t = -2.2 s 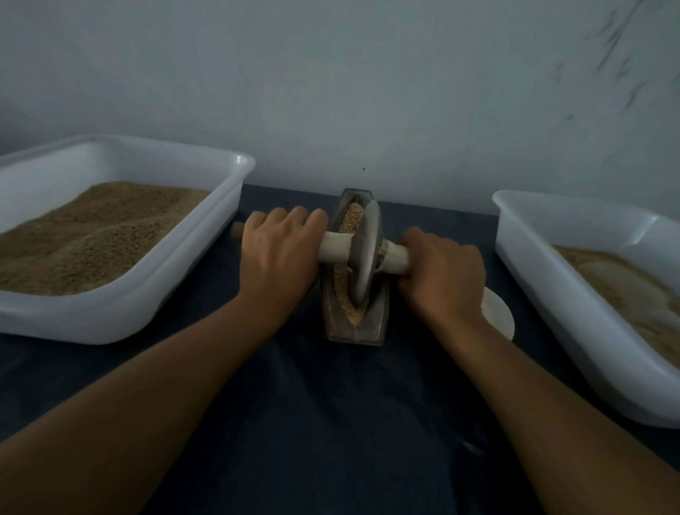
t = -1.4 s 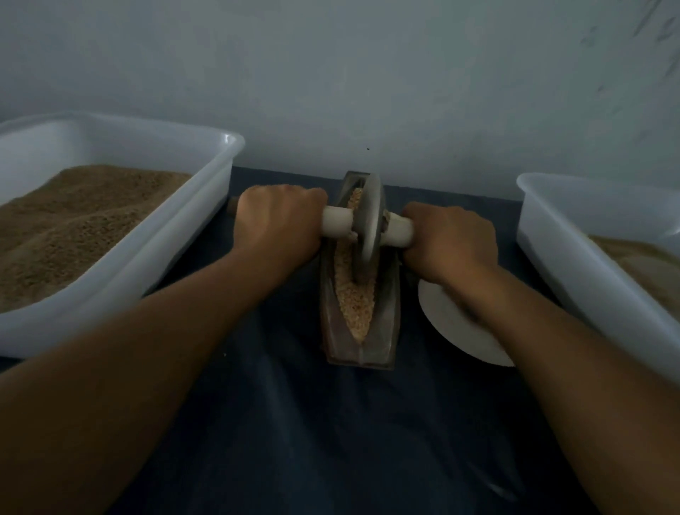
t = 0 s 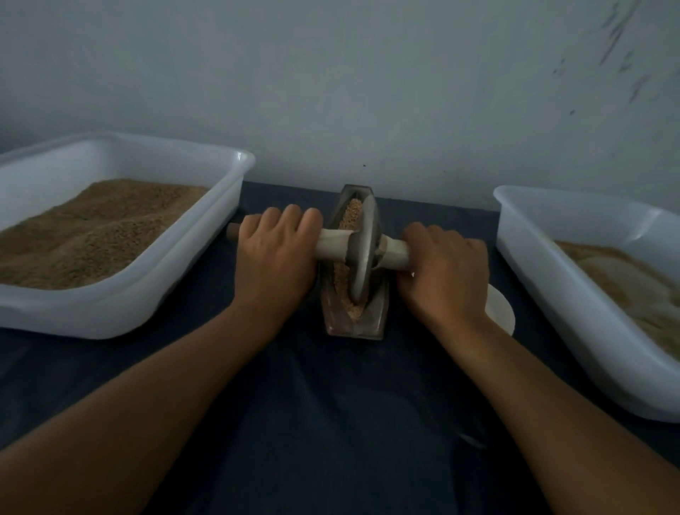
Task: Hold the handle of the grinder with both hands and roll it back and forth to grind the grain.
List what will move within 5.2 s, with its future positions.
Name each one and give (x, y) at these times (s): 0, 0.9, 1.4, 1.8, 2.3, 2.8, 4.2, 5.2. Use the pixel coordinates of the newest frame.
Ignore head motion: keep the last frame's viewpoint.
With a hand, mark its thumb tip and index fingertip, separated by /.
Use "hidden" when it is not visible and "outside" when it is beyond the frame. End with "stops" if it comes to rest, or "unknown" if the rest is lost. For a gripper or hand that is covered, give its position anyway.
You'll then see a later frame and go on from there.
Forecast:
metal grinding wheel with handles: (363, 248) (366, 218) (365, 220) (365, 239) (364, 241) (366, 218) (366, 247) (365, 220)
left hand: (306, 237)/(304, 234) (320, 219)/(317, 205) (320, 215)/(315, 208) (312, 227)/(308, 225) (309, 224)/(307, 224) (317, 218)/(318, 202) (306, 229)/(306, 232) (323, 215)/(318, 205)
right hand: (405, 257)/(410, 251) (388, 245)/(397, 240) (391, 239)/(397, 230) (398, 247)/(402, 236) (397, 252)/(402, 231) (389, 242)/(394, 233) (399, 258)/(404, 250) (385, 242)/(392, 236)

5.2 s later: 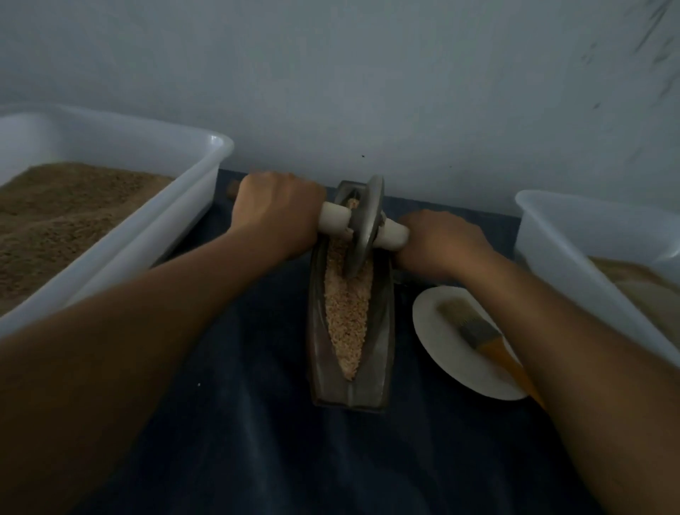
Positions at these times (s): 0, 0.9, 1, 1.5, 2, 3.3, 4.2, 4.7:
metal grinding wheel with handles: (364, 226) (367, 266) (365, 260) (363, 226) (366, 226) (363, 238) (362, 242) (365, 267)
left hand: (314, 217)/(309, 205) (294, 242)/(294, 240) (295, 239)/(294, 238) (314, 219)/(306, 208) (313, 221)/(308, 208) (304, 227)/(294, 225) (300, 227)/(295, 227) (288, 243)/(287, 247)
right hand: (387, 252)/(395, 246) (405, 280)/(415, 271) (405, 276)/(416, 269) (390, 263)/(406, 255) (387, 252)/(399, 243) (395, 258)/(403, 252) (394, 259)/(406, 250) (402, 282)/(413, 275)

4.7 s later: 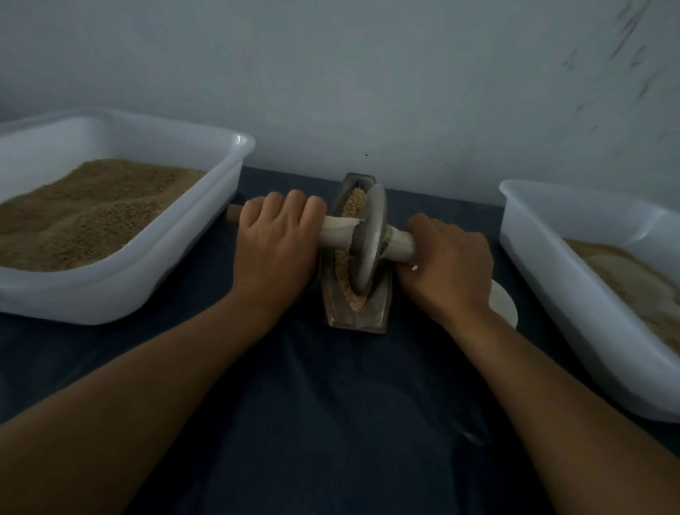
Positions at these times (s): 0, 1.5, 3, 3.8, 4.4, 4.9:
metal grinding wheel with handles: (369, 238) (367, 226) (372, 204) (370, 234) (367, 223) (369, 203)
left hand: (306, 217)/(306, 220) (314, 211)/(310, 209) (323, 199)/(318, 189) (317, 229)/(313, 217) (313, 217)/(309, 210) (321, 204)/(316, 188)
right hand: (399, 252)/(408, 245) (392, 244)/(403, 228) (389, 239)/(398, 235) (402, 250)/(410, 245) (401, 236)/(411, 234) (390, 230)/(398, 221)

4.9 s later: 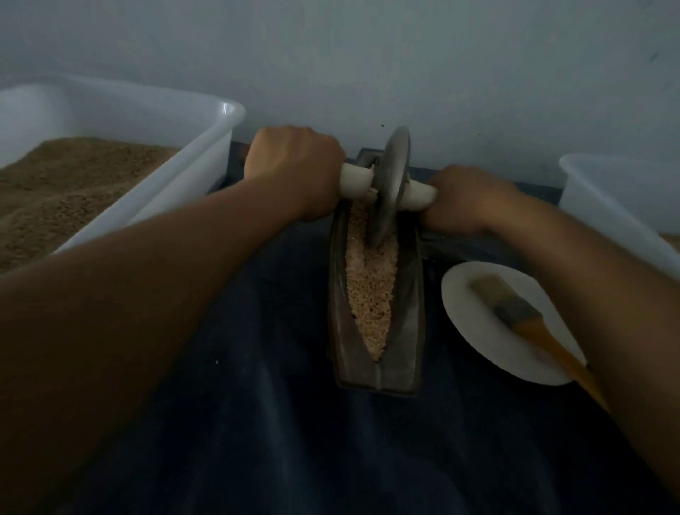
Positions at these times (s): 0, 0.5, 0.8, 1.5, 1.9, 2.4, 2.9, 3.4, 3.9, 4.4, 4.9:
metal grinding wheel with handles: (389, 187) (389, 198) (386, 221) (391, 230) (388, 199) (391, 187) (387, 222) (390, 246) (387, 200) (389, 192) (390, 230)
left hand: (328, 190)/(322, 170) (331, 197)/(326, 180) (320, 207)/(311, 207) (317, 201)/(311, 207) (326, 193)/(320, 179) (333, 185)/(326, 172) (317, 204)/(310, 206) (311, 229)/(304, 224) (320, 194)/(313, 183) (331, 191)/(328, 175) (314, 211)/(313, 208)
right hand: (414, 221)/(425, 209) (417, 222)/(427, 215) (436, 236)/(448, 236) (438, 244)/(446, 236) (418, 222)/(426, 212) (417, 227)/(422, 218) (425, 247)/(433, 229) (435, 261)/(444, 246) (419, 231)/(429, 224) (410, 235)/(423, 229) (435, 251)/(445, 240)

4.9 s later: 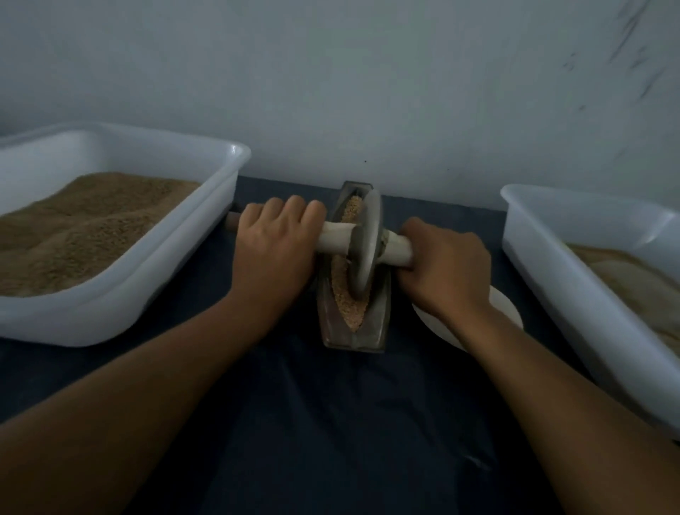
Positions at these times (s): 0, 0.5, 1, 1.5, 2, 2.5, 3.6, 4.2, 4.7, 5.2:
metal grinding wheel with handles: (365, 243) (367, 249) (365, 218) (363, 215) (364, 238) (366, 250) (366, 219) (362, 243) (362, 239) (368, 212)
left hand: (306, 229)/(305, 226) (305, 233)/(304, 229) (314, 214)/(308, 202) (318, 220)/(313, 204) (313, 238)/(307, 229) (308, 242)/(304, 233) (318, 210)/(312, 205) (302, 232)/(300, 232) (301, 238)/(300, 224) (317, 207)/(313, 198)
right hand: (403, 260)/(409, 251) (398, 266)/(404, 253) (389, 242)/(401, 237) (387, 245)/(398, 238) (398, 255)/(408, 250) (403, 266)/(407, 255) (386, 246)/(396, 243) (403, 250)/(406, 246) (400, 252)/(407, 243) (387, 245)/(396, 239)

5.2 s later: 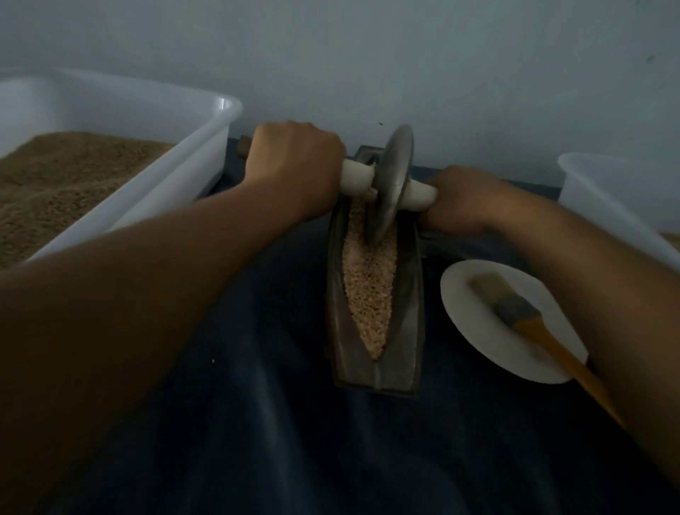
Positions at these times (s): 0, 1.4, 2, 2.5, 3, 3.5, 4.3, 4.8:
metal grinding wheel with handles: (390, 185) (386, 226) (382, 185) (387, 198) (390, 235) (386, 226) (390, 187) (386, 209)
left hand: (326, 178)/(321, 166) (315, 198)/(305, 202) (328, 188)/(317, 170) (318, 197)/(310, 190) (310, 212)/(309, 210) (309, 207)/(307, 204) (329, 184)/(323, 172) (318, 201)/(313, 194)
right hand: (411, 226)/(422, 219) (432, 242)/(444, 236) (411, 226)/(424, 213) (413, 225)/(429, 221) (424, 272)/(435, 231) (421, 256)/(423, 218) (408, 229)/(422, 219) (417, 230)/(428, 218)

